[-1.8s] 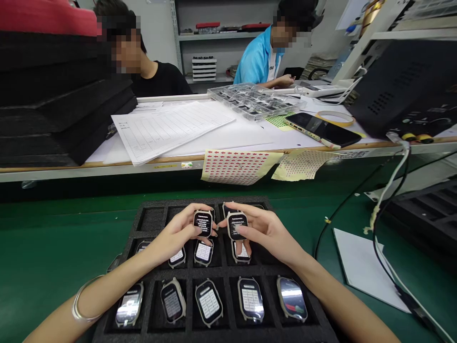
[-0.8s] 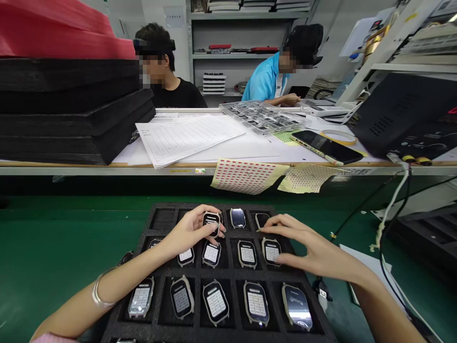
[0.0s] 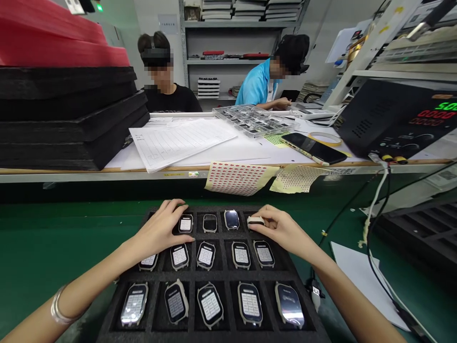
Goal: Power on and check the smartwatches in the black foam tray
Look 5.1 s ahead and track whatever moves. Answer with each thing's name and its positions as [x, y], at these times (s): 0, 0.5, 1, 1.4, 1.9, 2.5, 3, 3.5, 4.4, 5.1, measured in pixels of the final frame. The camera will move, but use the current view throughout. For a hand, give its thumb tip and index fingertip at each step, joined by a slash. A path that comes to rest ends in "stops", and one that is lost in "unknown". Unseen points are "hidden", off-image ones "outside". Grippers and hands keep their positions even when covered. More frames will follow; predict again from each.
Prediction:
silver smartwatch body: [256, 222] [245, 214] [244, 222] [243, 224] [240, 226] [238, 227] [239, 226] [238, 225] [242, 224] [243, 225]
left hand: [195, 232]/[194, 210] [218, 219]/[214, 218] [228, 219]/[223, 208] [223, 226]/[220, 206] [222, 233]/[226, 214] [219, 231]/[223, 214] stops
right hand: [251, 221]/[251, 221] [251, 216]/[239, 195] [250, 222]/[236, 202] [249, 223]/[233, 205] [246, 225]/[231, 208] [242, 225]/[228, 209] [242, 225]/[228, 208] [242, 224]/[229, 211] [244, 224]/[233, 202] [242, 233]/[233, 204]

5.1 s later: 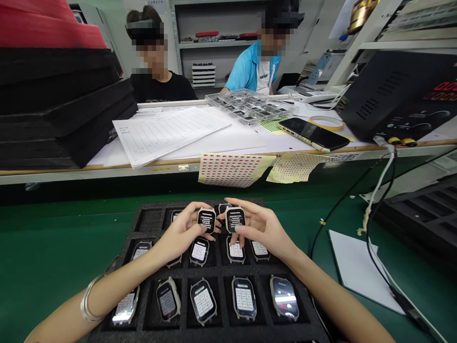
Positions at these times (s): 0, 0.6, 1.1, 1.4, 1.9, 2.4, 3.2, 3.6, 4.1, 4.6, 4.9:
silver smartwatch body: [235, 219] [253, 219] [253, 219] [253, 219] hidden hidden hidden hidden hidden hidden hidden
silver smartwatch body: [223, 209] [223, 209] [222, 213] [241, 204] [231, 220] [234, 226] [231, 229] [231, 228] [232, 225] stops
left hand: [209, 224]/[212, 209] [214, 215]/[211, 209] [213, 214]/[209, 208] [206, 209]/[206, 203] [202, 210]/[206, 206] [203, 215]/[208, 206] [206, 220]/[211, 209] [206, 220]/[211, 209] [206, 221]/[212, 209] [205, 222]/[209, 209] [205, 226]/[209, 210]
right hand: [233, 227]/[225, 197] [250, 220]/[241, 204] [220, 213]/[221, 208] [240, 195]/[233, 194] [239, 218]/[228, 194] [245, 219]/[228, 203] [241, 224]/[223, 207] [240, 222]/[223, 206] [241, 219]/[224, 202] [234, 220]/[221, 200] [233, 222]/[221, 200]

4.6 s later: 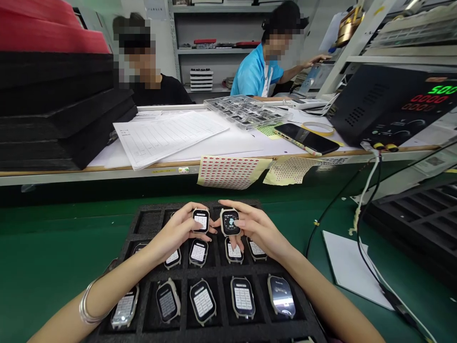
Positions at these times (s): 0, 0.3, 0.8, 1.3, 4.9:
right hand: [234, 220]/[220, 201] [233, 223]/[221, 201] [234, 223]/[221, 198] [239, 231]/[226, 210] [239, 224]/[224, 208]

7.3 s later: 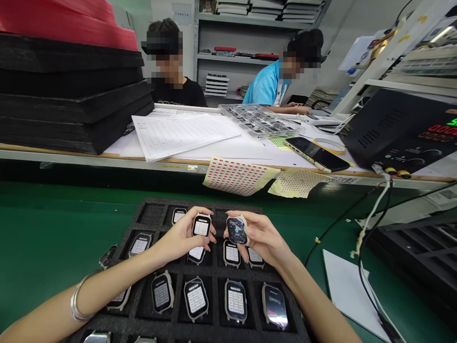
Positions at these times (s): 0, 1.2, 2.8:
silver smartwatch body: [237, 230] [232, 228] [239, 242]
right hand: [245, 228]/[228, 212] [233, 227]/[224, 207] [242, 239]/[230, 214]

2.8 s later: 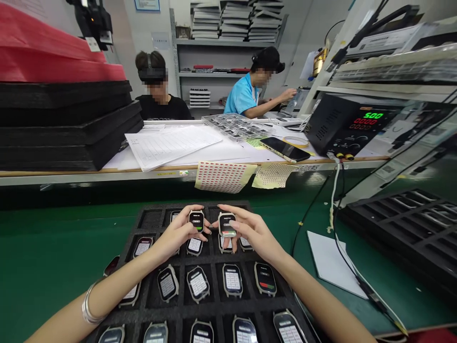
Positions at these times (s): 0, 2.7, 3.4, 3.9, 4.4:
silver smartwatch body: [196, 221] [131, 262] [185, 255] stops
silver smartwatch body: [227, 225] [226, 249] [226, 253] stops
left hand: [200, 228]/[204, 208] [166, 269]/[155, 216] [199, 264]/[194, 218] [193, 258]/[192, 218] [196, 265]/[193, 220]
right hand: [229, 221]/[219, 205] [229, 265]/[222, 217] [228, 252]/[219, 225] [228, 264]/[219, 224] [230, 252]/[219, 226]

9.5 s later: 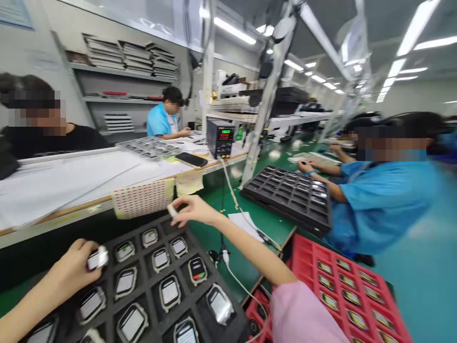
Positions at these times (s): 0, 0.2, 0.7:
silver smartwatch body: hidden [101, 244] [104, 260]
silver smartwatch body: [173, 212] [169, 216] [148, 234]
right hand: [170, 220]/[170, 211] [167, 225]/[169, 210] [144, 249]/[143, 224]

